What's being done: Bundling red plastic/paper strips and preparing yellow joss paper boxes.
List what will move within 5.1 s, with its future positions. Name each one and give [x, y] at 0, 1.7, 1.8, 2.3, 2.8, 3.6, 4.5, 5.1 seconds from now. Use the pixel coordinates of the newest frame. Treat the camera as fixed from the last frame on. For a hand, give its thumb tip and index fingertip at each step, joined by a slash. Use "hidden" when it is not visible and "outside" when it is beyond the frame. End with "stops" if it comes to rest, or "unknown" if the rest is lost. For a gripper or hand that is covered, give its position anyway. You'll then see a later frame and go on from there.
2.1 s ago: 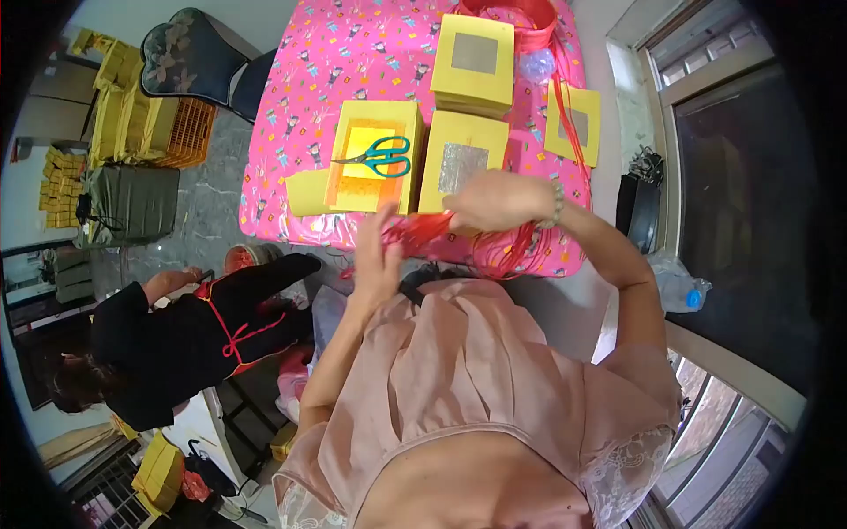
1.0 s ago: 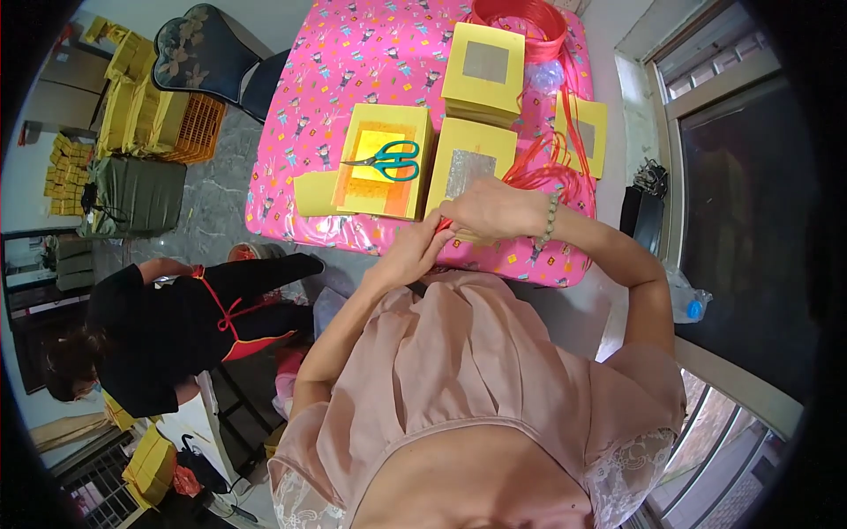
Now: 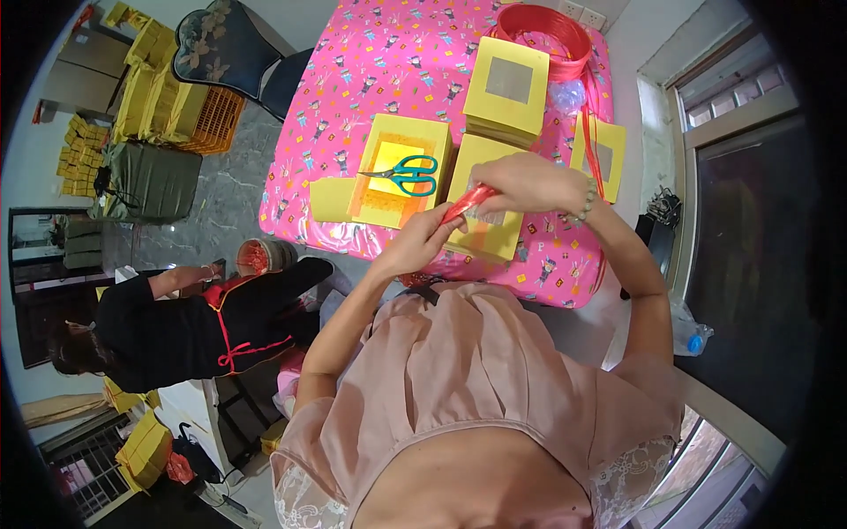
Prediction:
bundle of red plastic strips: [457, 210] [421, 265] [445, 254] [427, 266] [438, 266] [424, 258] [465, 227] [433, 250]
left hand: [460, 224]/[460, 224] [199, 266]/[220, 278] [233, 273]/[243, 286] [345, 263]/[321, 250] [365, 289]/[366, 295] [413, 273]/[402, 272] [388, 274]/[384, 274] [458, 269]/[443, 217]
right hand: [488, 207]/[490, 192] [516, 273]/[504, 270] [547, 243]/[535, 241] [449, 261]/[462, 257] [477, 262]/[493, 260] [468, 257]/[478, 245] [548, 204]/[554, 197] [452, 248]/[458, 241]

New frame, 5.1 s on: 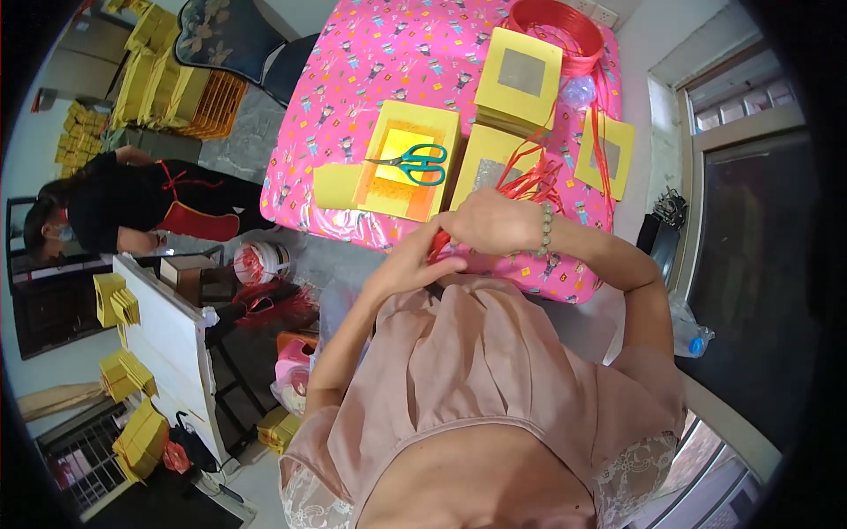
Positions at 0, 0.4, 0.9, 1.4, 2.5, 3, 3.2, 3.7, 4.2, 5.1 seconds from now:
bundle of red plastic strips: [441, 241] [451, 227] [468, 219] [470, 179] [403, 239] [494, 236] [498, 249] [473, 238] [466, 241] [453, 238]
left hand: [466, 261]/[451, 207] [445, 245]/[445, 234] [475, 232]/[470, 205] [481, 188]/[488, 194] [249, 184]/[270, 197] [300, 274]/[305, 282] [328, 295]/[331, 298] [458, 233]/[462, 241] [361, 285]/[360, 292] [408, 267]/[401, 268]
right hand: [460, 239]/[466, 232] [489, 220]/[497, 208] [501, 214]/[501, 205] [520, 147]/[520, 140] [497, 262]/[494, 261] [589, 220]/[588, 218] [582, 225]/[579, 220] [468, 245]/[474, 233] [557, 220]/[554, 216] [531, 222]/[535, 212]

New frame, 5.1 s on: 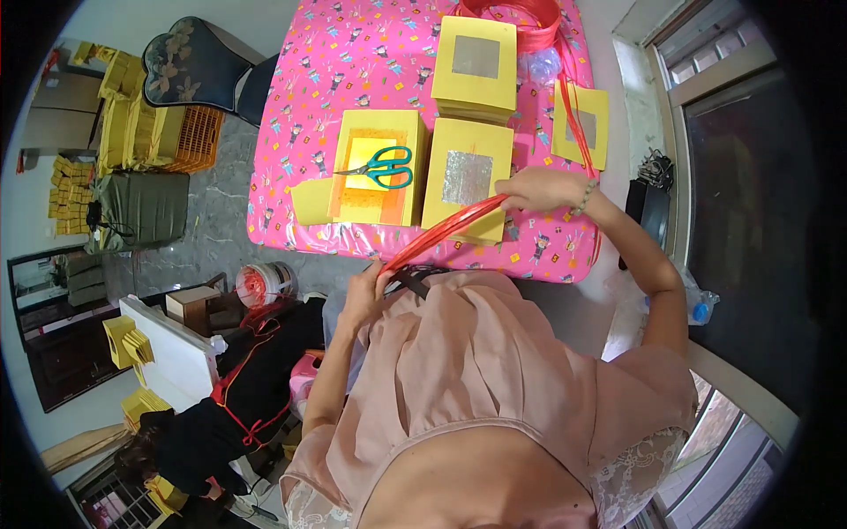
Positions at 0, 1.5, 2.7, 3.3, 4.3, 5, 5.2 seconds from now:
bundle of red plastic strips: [430, 237] [432, 157] [456, 221] [462, 240] [431, 240] [436, 212] [419, 267]
left hand: [391, 272]/[385, 273] [437, 165]/[437, 144] [319, 289]/[312, 300] [392, 265]/[389, 274] [416, 259]/[409, 254] [466, 224]/[451, 179] [466, 214]/[467, 212]
right hand: [506, 208]/[510, 197] [437, 147]/[427, 138] [510, 206]/[514, 207] [490, 247]/[495, 239] [466, 231]/[471, 218] [458, 208]/[459, 199] [462, 216]/[464, 202]

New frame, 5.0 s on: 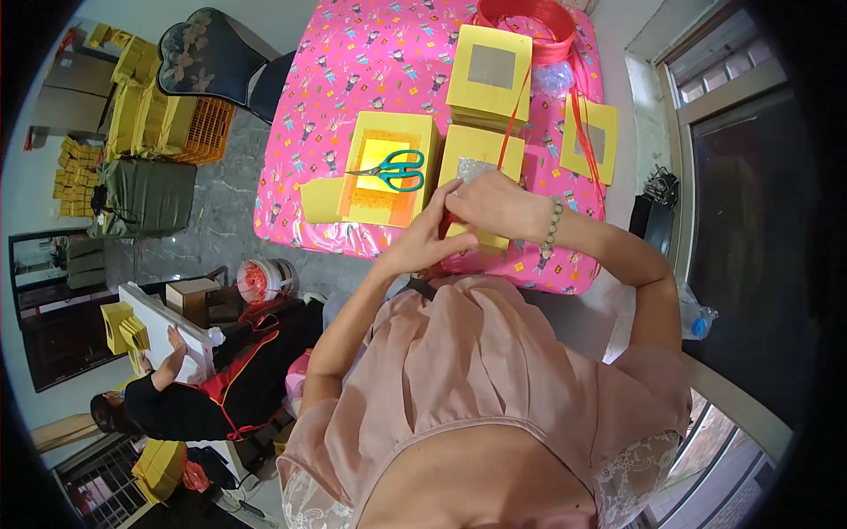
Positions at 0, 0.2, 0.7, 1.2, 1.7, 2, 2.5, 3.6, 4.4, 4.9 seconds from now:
bundle of red plastic strips: [447, 217] [427, 269] [460, 162] [487, 136] [454, 224] [397, 251] [457, 241] [453, 232] [441, 247] [443, 223]
left hand: [476, 230]/[464, 185] [476, 220]/[478, 218] [464, 178]/[467, 188] [495, 143]/[502, 127] [397, 145]/[424, 180] [229, 230]/[253, 242] [292, 316]/[300, 319] [342, 284]/[339, 294] [425, 266]/[421, 258] [408, 258]/[393, 220]
right hand: [469, 214]/[470, 206] [472, 222]/[475, 209] [504, 121]/[499, 116] [495, 122]/[492, 110] [463, 213]/[436, 215] [479, 264]/[484, 269] [532, 223]/[533, 230] [535, 217]/[537, 221] [477, 241]/[471, 233] [505, 200]/[504, 195]

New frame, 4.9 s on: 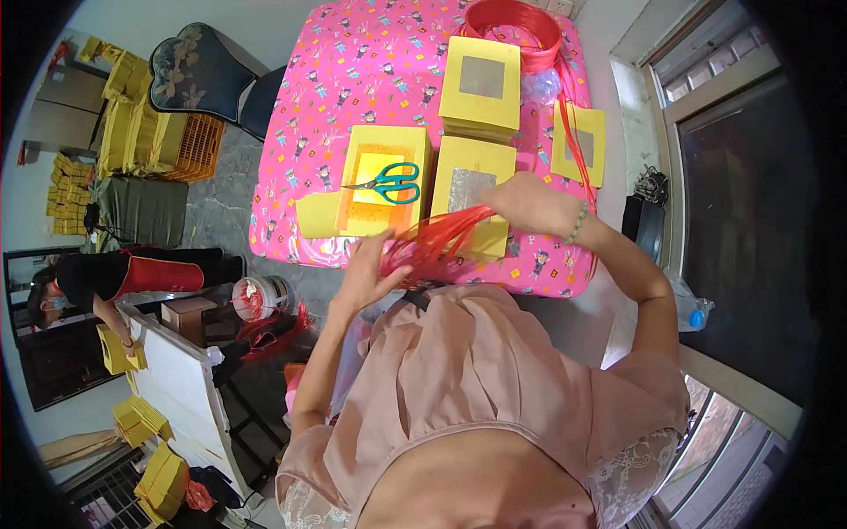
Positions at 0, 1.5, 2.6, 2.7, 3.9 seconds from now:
bundle of red plastic strips: [441, 233] [435, 222] [445, 252] [447, 252] [426, 254]
left hand: [408, 269]/[391, 231] [398, 166]/[416, 179] [288, 308]/[284, 314] [298, 297]/[287, 302] [328, 310]/[320, 305]
right hand: [501, 207]/[500, 202] [444, 209]/[422, 165] [492, 235]/[497, 242] [483, 238]/[489, 242] [505, 228]/[508, 218]

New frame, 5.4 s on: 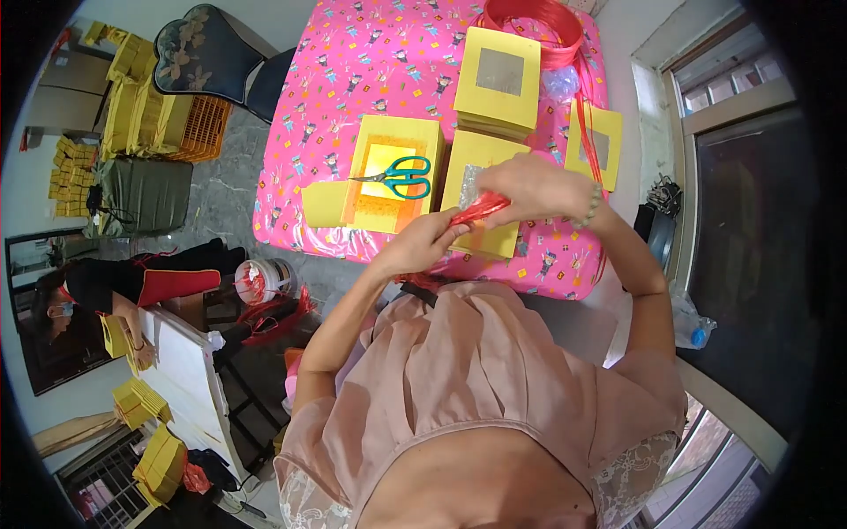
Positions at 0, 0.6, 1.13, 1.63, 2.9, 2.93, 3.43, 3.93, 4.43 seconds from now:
bundle of red plastic strips: [468, 213] [458, 154] [421, 214] [378, 259] [477, 228] [477, 226] [456, 247] [446, 254] [439, 241]
left hand: [466, 228]/[463, 222] [462, 169]/[465, 155] [368, 165]/[393, 181] [174, 280]/[190, 298] [383, 274]/[379, 278] [368, 279]/[364, 283] [344, 277]/[338, 254] [443, 243]/[458, 267] [457, 244]/[458, 257]
right hand: [493, 216]/[496, 194] [480, 129]/[464, 122] [460, 180]/[445, 152] [482, 268]/[489, 271] [526, 235]/[526, 229] [535, 229]/[535, 224] [496, 236]/[496, 225] [465, 243]/[464, 237] [464, 233]/[465, 222]

